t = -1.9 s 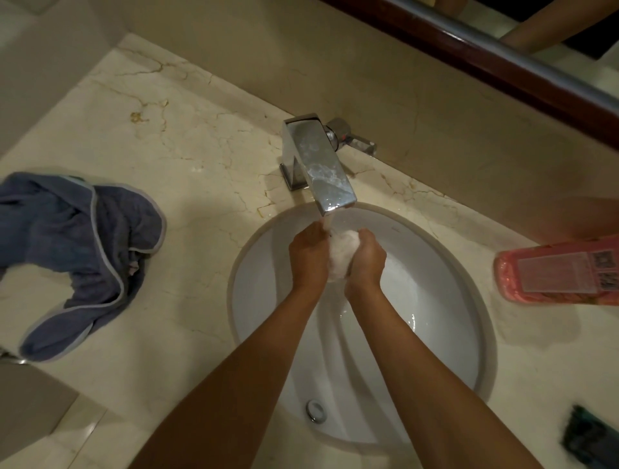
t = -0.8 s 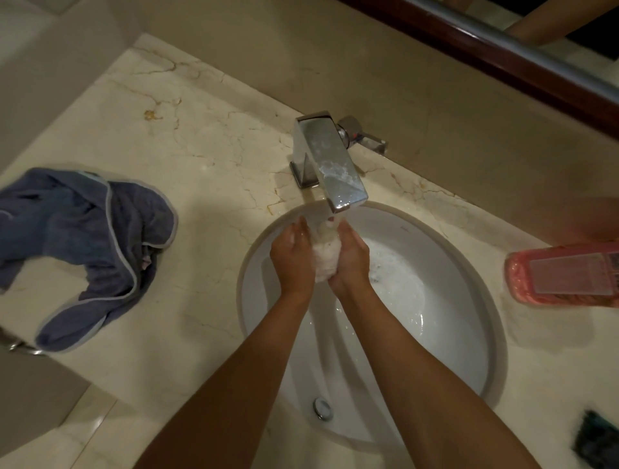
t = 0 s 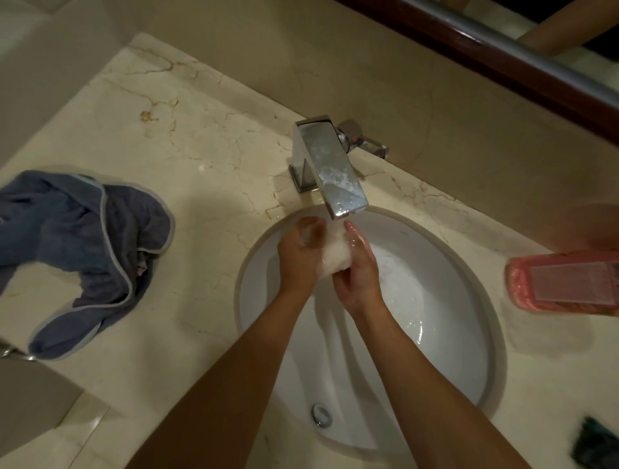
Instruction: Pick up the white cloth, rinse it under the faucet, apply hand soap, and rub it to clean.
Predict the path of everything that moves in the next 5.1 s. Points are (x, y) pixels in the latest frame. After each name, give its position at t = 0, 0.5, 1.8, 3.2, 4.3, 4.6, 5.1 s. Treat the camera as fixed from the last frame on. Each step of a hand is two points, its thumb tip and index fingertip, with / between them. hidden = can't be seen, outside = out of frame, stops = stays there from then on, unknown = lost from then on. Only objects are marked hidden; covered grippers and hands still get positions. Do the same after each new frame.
white cloth: (335, 251) (334, 246) (339, 280) (334, 273) (325, 267) (319, 266) (319, 261)
left hand: (321, 226)/(324, 224) (324, 232)/(322, 221) (325, 223)/(327, 234) (310, 224)/(322, 233) (335, 243)/(328, 248) (315, 239)/(318, 236) (292, 220)/(305, 221)
right hand: (341, 234)/(338, 228) (343, 225)/(340, 224) (349, 237)/(334, 252) (336, 245)/(329, 250) (336, 222)/(327, 222) (337, 227)/(322, 228) (339, 234)/(325, 237)

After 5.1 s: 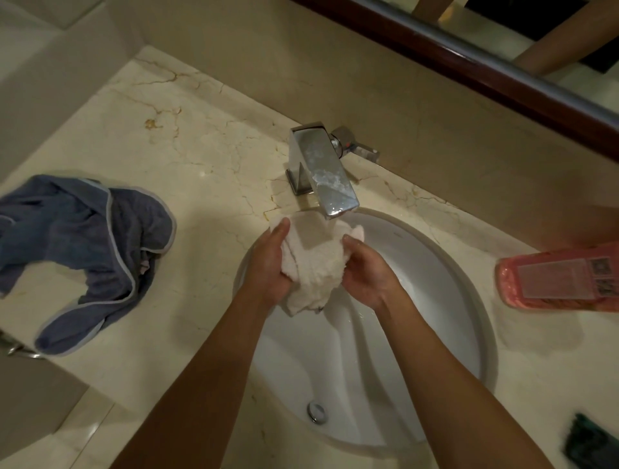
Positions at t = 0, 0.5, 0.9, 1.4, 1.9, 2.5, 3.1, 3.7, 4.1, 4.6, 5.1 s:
white cloth: (315, 261) (322, 263) (318, 256) (310, 261) (315, 259) (313, 266) (331, 264) (325, 263) (327, 270) (330, 264) (330, 265)
left hand: (289, 222)/(302, 223) (306, 221)/(305, 223) (320, 239)/(315, 246) (299, 237)/(301, 232) (302, 237)/(299, 232) (293, 238)/(304, 240) (322, 241)/(328, 234) (303, 229)/(317, 239) (329, 233)/(331, 240) (293, 227)/(301, 233) (315, 227)/(327, 239)
right hand: (333, 235)/(320, 238) (345, 229)/(326, 231) (338, 222)/(315, 222) (337, 227)/(304, 248) (338, 227)/(320, 225) (327, 220)/(311, 232) (345, 241)/(315, 259) (331, 234)/(322, 231) (327, 229)/(318, 243) (348, 238)/(338, 235) (346, 232)/(335, 241)

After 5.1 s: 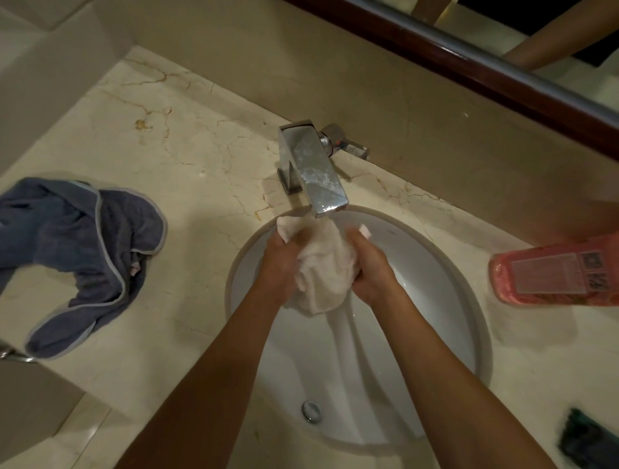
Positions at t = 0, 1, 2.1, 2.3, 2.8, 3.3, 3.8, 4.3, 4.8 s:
white cloth: (323, 264) (314, 270) (320, 258) (318, 260) (309, 260) (329, 258) (326, 264) (348, 248) (334, 249)
left hand: (307, 225)/(320, 237) (320, 249)/(322, 250) (317, 240)/(320, 242) (315, 240)/(316, 242) (297, 228)/(314, 231) (305, 214)/(315, 220) (308, 225)/(319, 224) (328, 239)/(331, 242) (314, 237)/(313, 220)
right hand: (338, 230)/(328, 240) (335, 217)/(321, 219) (325, 226)/(317, 234) (325, 222)/(318, 234) (315, 248)/(313, 235) (358, 230)/(336, 237) (333, 246)/(331, 247) (354, 229)/(349, 225) (346, 234)/(339, 231)

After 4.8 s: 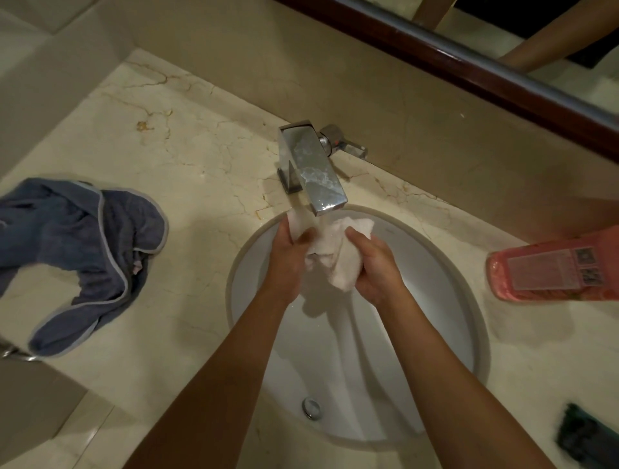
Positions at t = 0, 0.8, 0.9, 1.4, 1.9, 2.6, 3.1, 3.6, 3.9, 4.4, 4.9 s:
white cloth: (334, 248) (316, 247) (317, 249) (314, 244) (317, 264) (315, 257) (307, 247) (324, 255) (320, 260) (316, 253) (331, 246)
left hand: (313, 236)/(313, 220) (300, 237)/(305, 239) (295, 236)/(301, 233) (297, 228)/(301, 232) (307, 229)/(325, 246) (303, 240)/(306, 221) (278, 223)/(300, 224) (309, 227)/(319, 244) (290, 233)/(309, 239) (292, 224)/(302, 234) (318, 225)/(323, 228)
right hand: (346, 233)/(339, 230) (324, 232)/(315, 230) (326, 230)/(320, 230) (325, 219)/(317, 222) (320, 230)/(312, 235) (335, 233)/(318, 235) (340, 216)/(313, 217) (325, 225)/(321, 234) (330, 227)/(308, 235) (320, 236)/(324, 218) (361, 218)/(328, 221)

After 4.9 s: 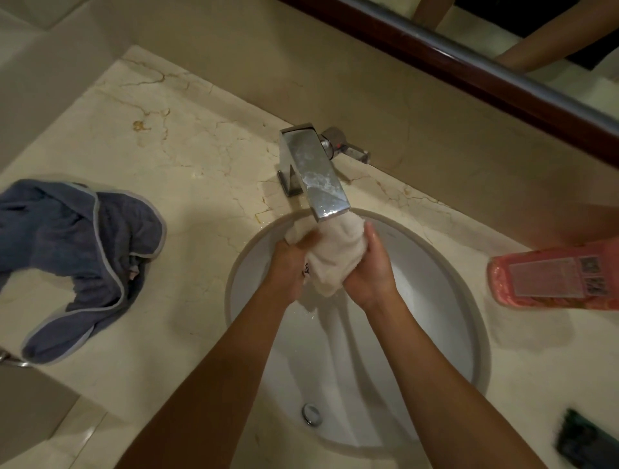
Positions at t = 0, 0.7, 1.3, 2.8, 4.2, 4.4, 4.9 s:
white cloth: (332, 250) (315, 253) (316, 261) (314, 258) (318, 263) stops
left hand: (319, 229)/(324, 231) (301, 227)/(312, 219) (299, 239)/(314, 242) (293, 227)/(313, 231) (309, 239)/(306, 239) (308, 237)/(304, 240) (303, 243)/(304, 252)
right hand: (363, 222)/(329, 225) (334, 219)/(305, 228) (332, 230)/(320, 229) (347, 253)/(331, 255) (326, 232)/(318, 240) (327, 236)/(321, 242) (328, 248)/(324, 265)

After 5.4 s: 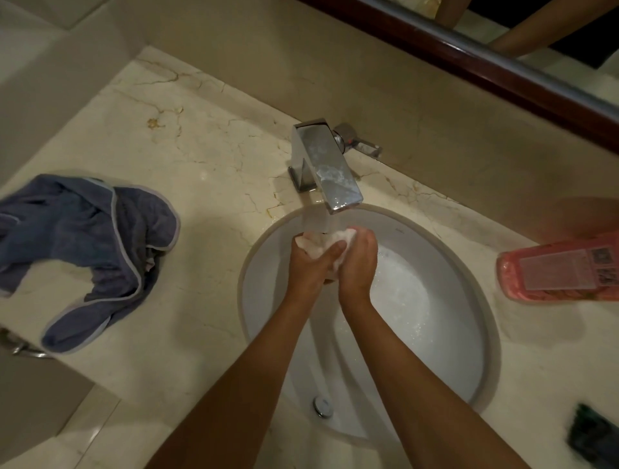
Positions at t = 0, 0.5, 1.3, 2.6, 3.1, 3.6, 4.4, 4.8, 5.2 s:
left hand: (339, 240)/(319, 235) (338, 245)/(321, 229) (321, 230)/(326, 232) (327, 235)/(323, 221) (317, 221)/(325, 227) (317, 231)/(327, 232) (322, 229)/(335, 242) (316, 224)/(331, 236) (315, 225)/(320, 218)
right hand: (352, 232)/(342, 230) (357, 220)/(323, 231) (346, 231)/(330, 234) (343, 223)/(322, 230) (335, 230)/(332, 221) (336, 224)/(330, 230) (340, 229)/(337, 239) (352, 228)/(338, 233) (348, 226)/(331, 228)

